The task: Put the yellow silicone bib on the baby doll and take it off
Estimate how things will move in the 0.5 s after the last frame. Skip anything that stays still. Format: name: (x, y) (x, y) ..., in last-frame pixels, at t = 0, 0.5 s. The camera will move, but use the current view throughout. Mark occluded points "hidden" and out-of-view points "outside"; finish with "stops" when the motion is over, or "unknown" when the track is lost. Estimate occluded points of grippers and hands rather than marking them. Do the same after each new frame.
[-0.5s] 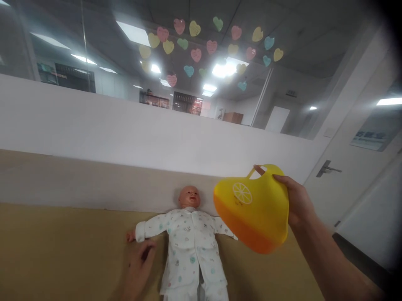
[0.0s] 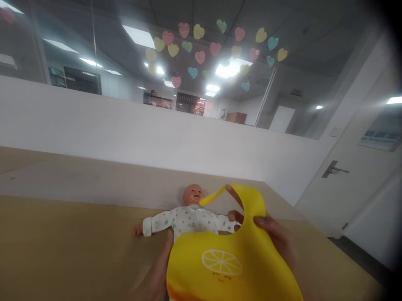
yellow silicone bib with orange pocket: (225, 268) (212, 264)

